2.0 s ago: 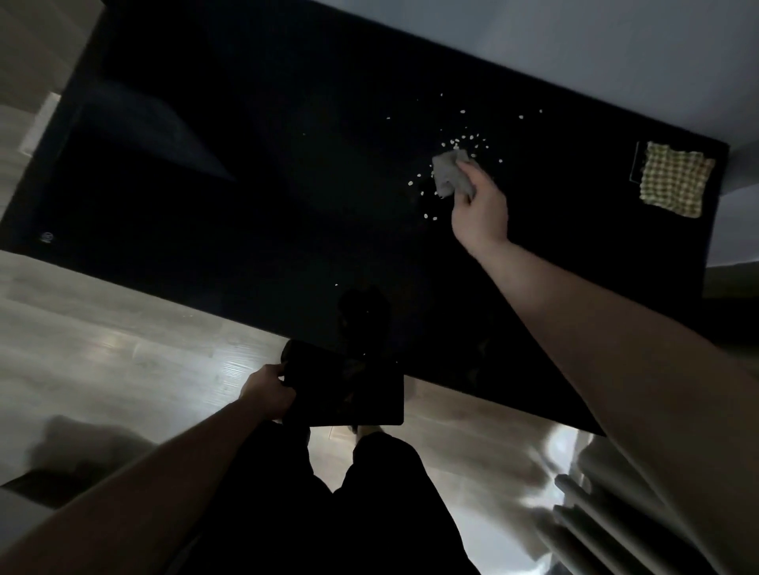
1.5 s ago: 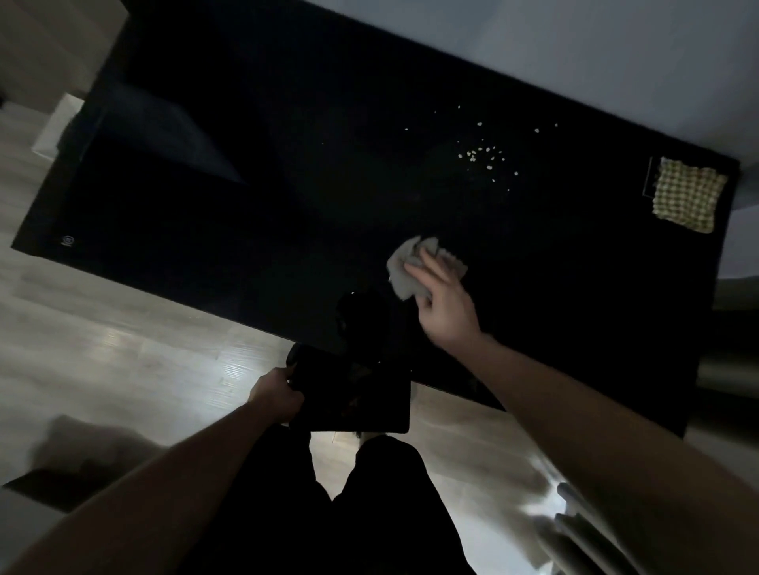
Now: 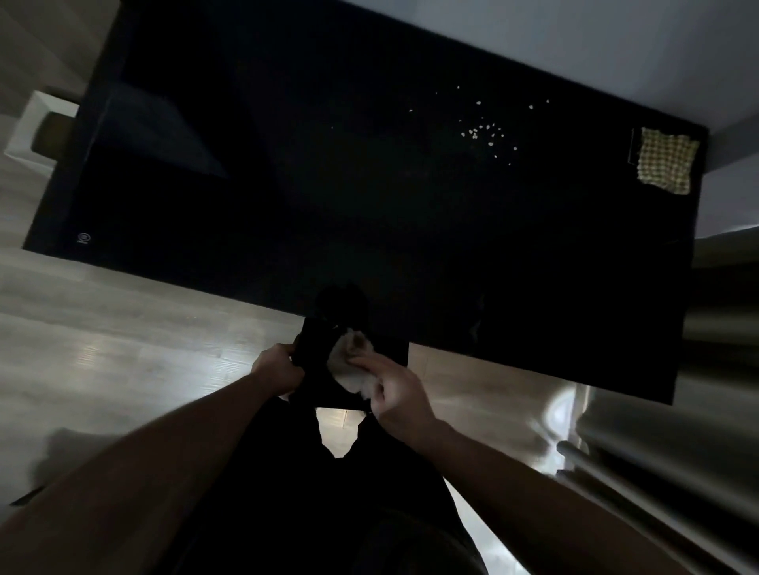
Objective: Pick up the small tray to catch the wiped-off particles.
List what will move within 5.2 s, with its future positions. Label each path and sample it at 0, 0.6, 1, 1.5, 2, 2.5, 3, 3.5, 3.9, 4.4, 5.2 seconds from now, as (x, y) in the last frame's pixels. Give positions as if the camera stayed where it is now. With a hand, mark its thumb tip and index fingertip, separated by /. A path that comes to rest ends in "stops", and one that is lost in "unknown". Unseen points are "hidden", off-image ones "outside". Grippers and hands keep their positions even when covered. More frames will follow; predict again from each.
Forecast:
black square tray: (346, 368) (343, 364) (345, 358) (345, 371) (361, 363) (351, 371) (354, 360) (343, 353) (347, 352) (325, 373) (331, 356)
grey rag: (350, 360) (434, 256) (509, 188) (501, 120) (435, 202) (350, 356) (468, 169) (464, 90) (388, 226) (353, 343) (423, 100)
left hand: (300, 371)/(305, 352) (289, 361)/(299, 345) (292, 360)/(296, 341) (293, 398)/(291, 384) (308, 382)/(312, 360) (304, 377)/(307, 355) (302, 372)/(304, 351) (294, 370)/(298, 352) (295, 370)/(300, 351) (284, 385)/(291, 366) (279, 376)/(285, 356)
right hand: (375, 381)/(353, 359) (443, 271)/(441, 238) (518, 204)/(518, 172) (498, 133)/(504, 112) (440, 227)/(430, 197) (371, 372)/(351, 350) (477, 184)/(473, 154) (459, 109)/(466, 80) (401, 250)/(387, 217) (372, 356)/(351, 329) (427, 113)/(431, 88)

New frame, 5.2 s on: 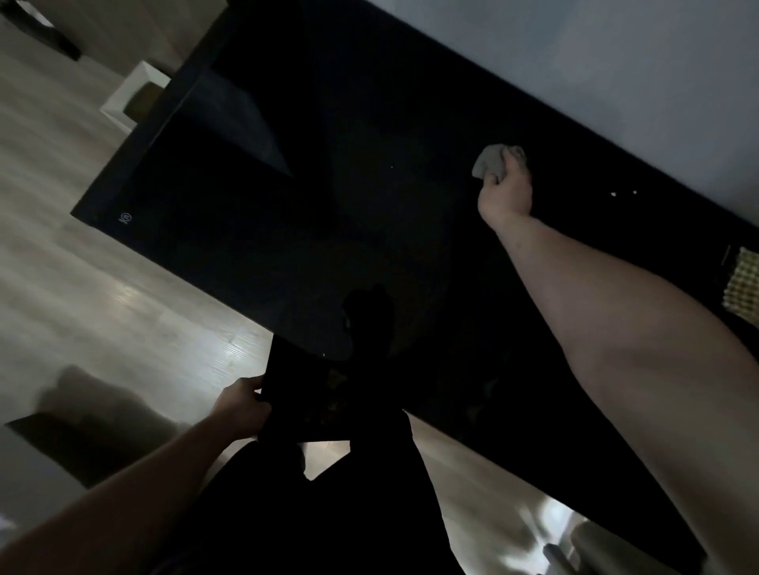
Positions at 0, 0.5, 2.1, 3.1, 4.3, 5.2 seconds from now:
black square tray: (325, 396) (325, 393) hidden (326, 408) (318, 409) (345, 411)
grey rag: (496, 161) (355, 208) (638, 178) (326, 425) (362, 425) (423, 410)
right hand: (496, 175)/(507, 150) (370, 234)/(352, 204) (628, 191)/(643, 172) (344, 438)/(332, 406) (373, 446)/(372, 412) (427, 442)/(417, 417)

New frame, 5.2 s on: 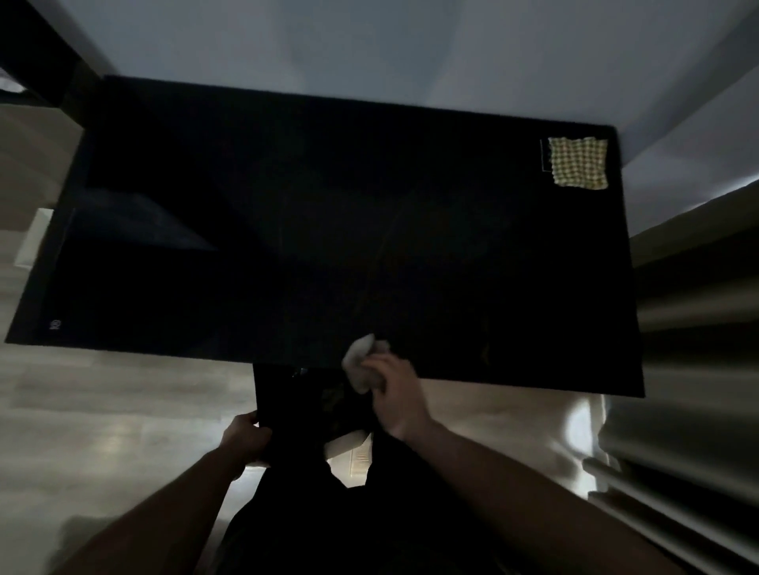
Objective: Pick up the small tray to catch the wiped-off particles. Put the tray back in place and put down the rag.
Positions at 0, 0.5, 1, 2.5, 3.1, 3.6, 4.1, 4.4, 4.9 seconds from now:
black square tray: (314, 403) (314, 406) (278, 434) hidden hidden (3, 316) (121, 283) (150, 280) (132, 276)
grey rag: (363, 362) (394, 369) (347, 401) (160, 386) (25, 322) (21, 220) (87, 204) (82, 204) (89, 207)
left hand: (267, 435)/(272, 416) (262, 455)/(275, 433) (216, 471)/(230, 445) unknown
right hand: (375, 383)/(363, 371) (402, 371)/(391, 355) (351, 408)/(340, 389) (158, 400)/(164, 368) (28, 334)/(32, 304) (27, 232)/(22, 208) (79, 230)/(84, 200) (75, 229)/(82, 200) (83, 234)/(86, 203)

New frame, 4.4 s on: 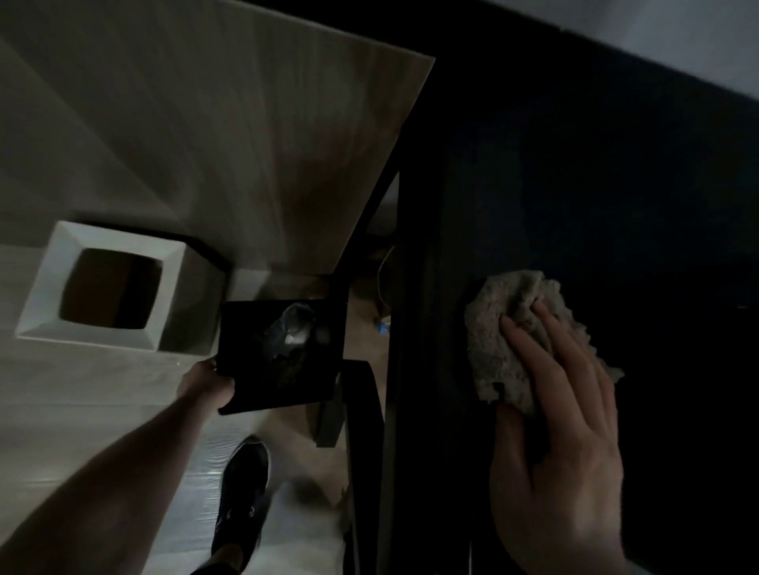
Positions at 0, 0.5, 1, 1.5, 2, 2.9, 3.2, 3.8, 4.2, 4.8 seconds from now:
black square tray: (280, 354) (262, 354) (253, 370) stops
grey rag: (524, 336) (522, 337) (553, 520) outside outside outside outside outside outside outside
left hand: (226, 380)/(226, 366) (219, 393)/(207, 378) outside/(369, 561) outside outside outside outside outside outside outside
right hand: (507, 405)/(511, 321) (504, 409)/(508, 324) outside/(533, 496) outside outside outside outside outside outside outside

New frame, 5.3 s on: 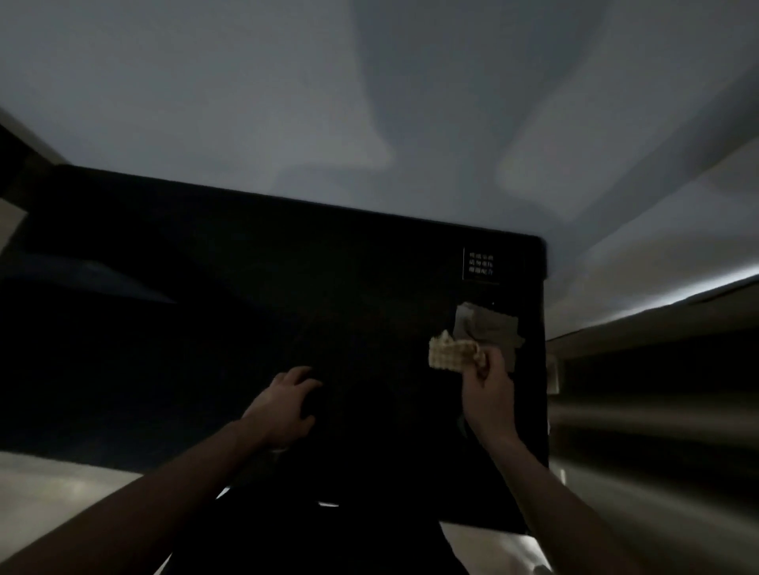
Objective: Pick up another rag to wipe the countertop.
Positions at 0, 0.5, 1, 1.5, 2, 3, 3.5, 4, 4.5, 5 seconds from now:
yellow checkered rag: (455, 353) (380, 437) (328, 446) (284, 436) (223, 420) (143, 388) (126, 371) (27, 361) (162, 347) (36, 334)
left hand: (316, 417)/(323, 379) (190, 461)/(209, 400) (144, 464)/(172, 407) (123, 470)/(152, 419) (3, 391)/(22, 350) outside stops
right hand: (469, 363)/(469, 357) (344, 458)/(378, 426) (301, 465)/(319, 438) (263, 457)/(289, 425) (214, 467)/(230, 412) (135, 420)/(144, 383) (109, 390)/(143, 364) (33, 392)/(40, 354) (140, 368)/(172, 346) (42, 361)/(46, 328)

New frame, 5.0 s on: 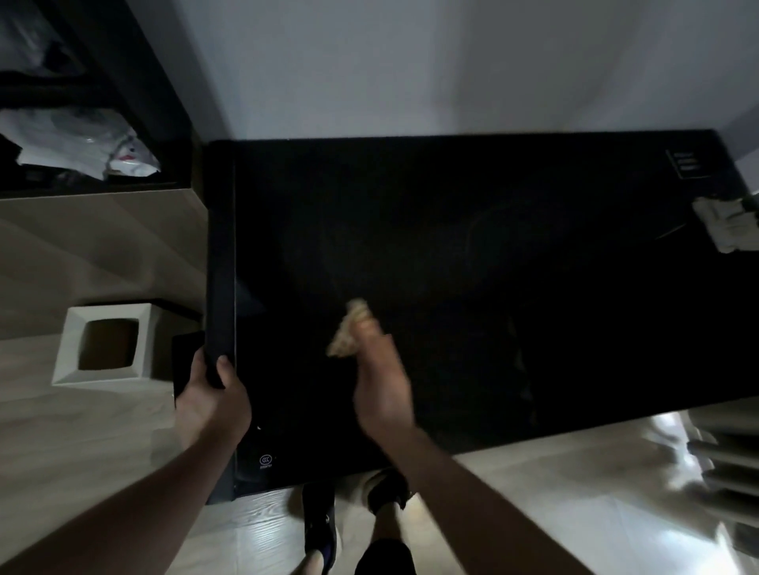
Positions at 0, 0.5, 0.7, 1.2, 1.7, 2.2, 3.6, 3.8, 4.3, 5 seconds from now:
yellow checkered rag: (351, 330) (465, 288) (322, 302) (445, 258) (374, 264) (409, 222) (449, 183) (361, 169) (356, 164) (334, 213)
left hand: (220, 358)/(202, 348) (221, 357)/(201, 347) (219, 357)/(203, 348) (220, 358)/(209, 346) (220, 358)/(207, 345) (223, 356)/(207, 344) (232, 306)/(202, 286) stops
right hand: (367, 359)/(356, 320) (453, 314)/(467, 284) (328, 341)/(324, 300) (451, 292)/(450, 253) (372, 297)/(374, 258) (421, 243)/(400, 229) (434, 200)/(454, 176) (353, 194)/(366, 165) (369, 181)/(351, 171) (335, 242)/(342, 208)

